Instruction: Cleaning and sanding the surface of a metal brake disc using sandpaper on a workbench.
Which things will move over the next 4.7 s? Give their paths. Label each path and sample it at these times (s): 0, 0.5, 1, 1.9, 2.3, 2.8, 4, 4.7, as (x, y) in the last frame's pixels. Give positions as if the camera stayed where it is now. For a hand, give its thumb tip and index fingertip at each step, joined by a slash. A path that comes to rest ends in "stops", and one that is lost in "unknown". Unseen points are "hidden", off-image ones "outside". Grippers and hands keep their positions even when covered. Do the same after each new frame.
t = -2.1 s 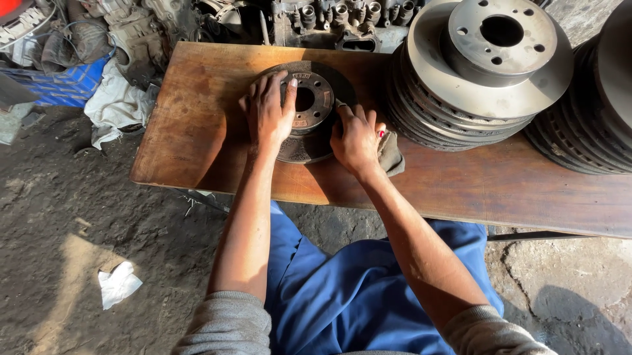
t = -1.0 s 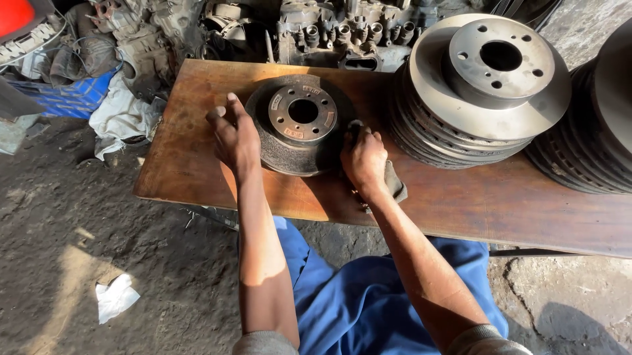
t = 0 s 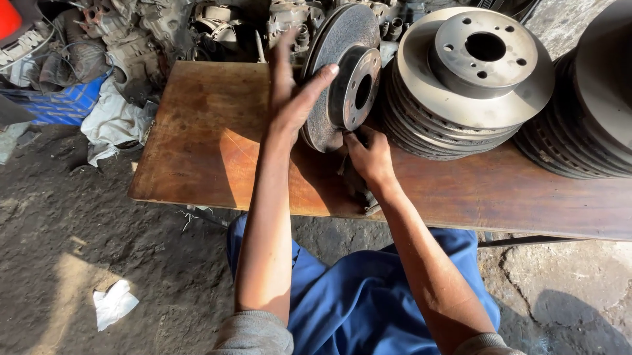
dark worn brake disc: (343, 79) (347, 92) (339, 95) (362, 96) (337, 88) (337, 87) (337, 77) (334, 78)
grey-brown sandpaper sheet: (357, 182) (355, 185) (365, 157) (369, 131) (357, 146) (349, 123) (359, 131) (352, 142)
left hand: (338, 69)/(296, 26) (362, 48)/(319, 52) (335, 17)/(325, 37) (368, 17)/(359, 46) (328, 12)/(331, 37) (333, 2)/(328, 32) outside/(353, 36) outside/(343, 16)
right hand: (349, 133)/(346, 142) (341, 141)/(338, 153) (366, 28)/(369, 36) (364, 34)/(362, 52) (342, 51)/(339, 46) (354, 99)/(345, 81) (349, 43)/(348, 42) (349, 61)/(352, 50)

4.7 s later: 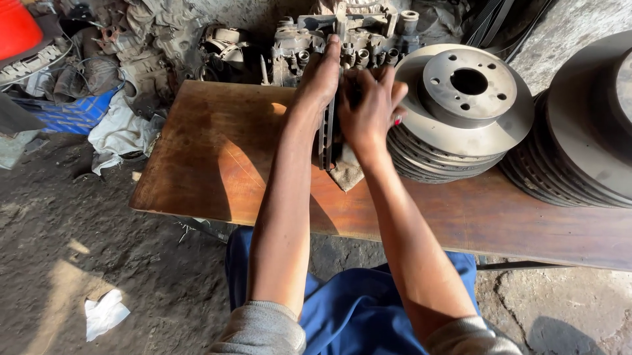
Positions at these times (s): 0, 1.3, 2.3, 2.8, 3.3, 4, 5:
dark worn brake disc: (332, 105) (336, 104) (338, 115) (337, 117) (332, 115) (329, 114) (328, 111)
grey-brown sandpaper sheet: (347, 164) (345, 171) (348, 169) (355, 177) (350, 159) (343, 174) (345, 159)
left hand: (333, 33)/(342, 49) (335, 34)/(338, 52) (328, 85)/(336, 89) (331, 67)/(335, 73) (329, 63)/(338, 66) (320, 56)/(333, 62) (319, 61)/(332, 66)
right hand: (346, 90)/(349, 79) (342, 135)/(342, 131) (355, 97)/(358, 98) (397, 105)/(395, 104) (345, 75)/(345, 77) (338, 96)/(340, 96) (335, 72)/(335, 75)

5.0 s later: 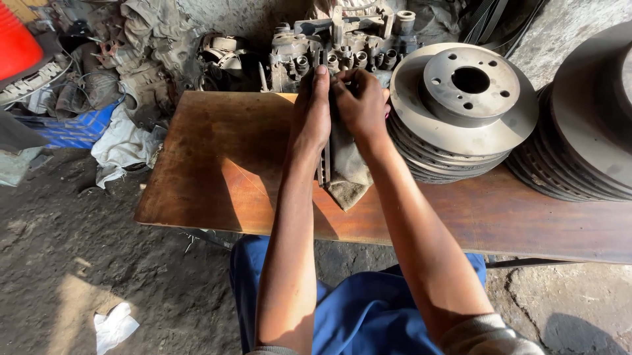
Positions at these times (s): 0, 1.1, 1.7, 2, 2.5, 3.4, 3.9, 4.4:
grey-brown sandpaper sheet: (348, 166) (369, 178) (348, 172) (346, 166) (348, 159) (367, 177) (345, 178) (346, 164)
left hand: (317, 70)/(330, 73) (316, 61)/(323, 65) (317, 55)/(316, 60) (317, 55)/(320, 58) (318, 44)/(320, 48) (320, 44)/(324, 48) (319, 46)/(322, 54) (320, 46)/(327, 50)
right hand: (334, 79)/(334, 82) (337, 125)/(336, 116) (335, 128)/(337, 128) (332, 82)/(334, 85) (335, 65)/(329, 69) (337, 139)/(335, 133) (333, 122)/(334, 117) (334, 70)/(333, 72)

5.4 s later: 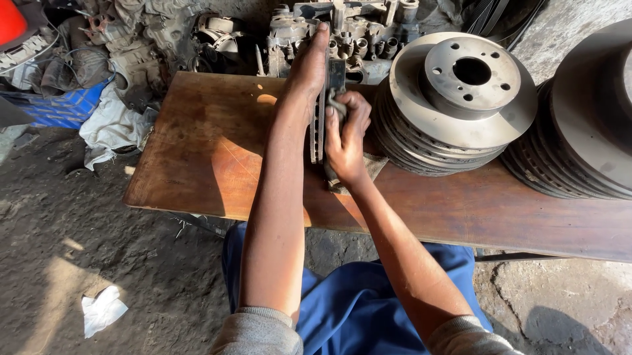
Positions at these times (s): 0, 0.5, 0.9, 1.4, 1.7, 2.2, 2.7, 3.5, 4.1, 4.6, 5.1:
dark worn brake disc: (325, 94) (324, 95) (327, 90) (331, 104) (331, 105) (329, 100) (329, 97) (324, 94) stops
grey-brown sandpaper sheet: (341, 158) (361, 165) (363, 165) (343, 169) (346, 163) (340, 169) (341, 165) (346, 155) (342, 159) (355, 157) (340, 166)
left hand: (322, 23)/(327, 30) (325, 23)/(331, 33) (319, 62)/(321, 54) (334, 34)/(338, 56) (342, 41)/(351, 65) (324, 35)/(325, 49) (319, 34)/(315, 46) (321, 27)/(330, 39) (321, 24)/(329, 40) (322, 23)/(326, 32) (323, 25)/(326, 28)
right hand: (332, 111)/(337, 102) (332, 124)/(336, 117) (334, 122)/(338, 113) (345, 97)/(346, 92) (346, 83)/(345, 80) (340, 113)/(339, 107) (336, 114)/(336, 113) (330, 52)/(329, 54) (335, 70)/(333, 73) (331, 130)/(331, 111) (336, 84)/(331, 74)

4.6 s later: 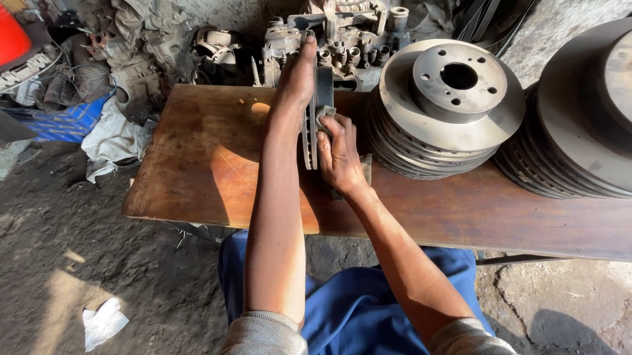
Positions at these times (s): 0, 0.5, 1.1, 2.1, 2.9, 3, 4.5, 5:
grey-brown sandpaper sheet: (348, 164) (333, 173) (333, 162) (333, 178) (340, 172) (337, 176) (340, 148) (336, 160)
left hand: (310, 36)/(316, 44) (311, 38)/(317, 40) (326, 41)/(330, 50) (325, 46)/(336, 52) (319, 45)/(338, 80) (315, 45)/(320, 44) (317, 53)/(325, 48) (316, 48)/(325, 51)
right hand: (323, 138)/(322, 120) (325, 93)/(321, 84) (346, 64)/(333, 69) (339, 100)/(336, 83) (333, 85)/(330, 71) (330, 117)/(331, 94) (330, 55)/(339, 58) (327, 71)/(329, 68)

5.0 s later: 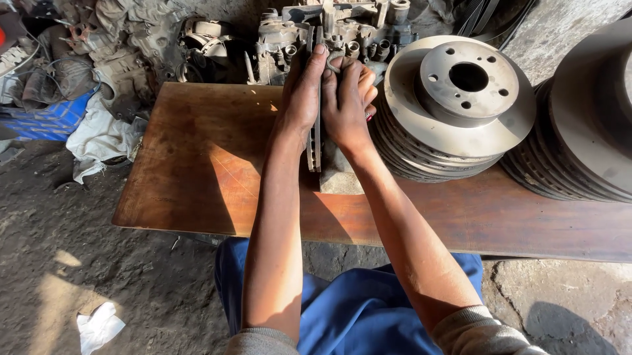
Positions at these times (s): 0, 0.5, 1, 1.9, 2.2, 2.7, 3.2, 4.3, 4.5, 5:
dark worn brake disc: (319, 103) (320, 102) (321, 100) (325, 108) (321, 105) (305, 99) (313, 98) (321, 101) stops
grey-brown sandpaper sheet: (339, 168) (335, 174) (335, 181) (346, 164) (340, 175) (330, 177) (335, 176) (340, 163) (339, 170) (330, 174)
left hand: (318, 50)/(326, 52) (319, 48)/(327, 57) (314, 51)/(330, 47) (317, 61)/(331, 63) (311, 52)/(325, 90) (287, 47)/(296, 48) (305, 39)/(318, 80) (314, 47)/(337, 58) (315, 46)/(336, 51) (315, 42)/(342, 96)
right hand: (330, 74)/(331, 71) (330, 110)/(331, 104) (330, 122)/(332, 117) (328, 67)/(329, 64) (326, 85)/(329, 74) (317, 122)/(319, 113) (320, 91)/(320, 85) (326, 55)/(332, 63) (329, 75)/(331, 72) (330, 123)/(330, 112)

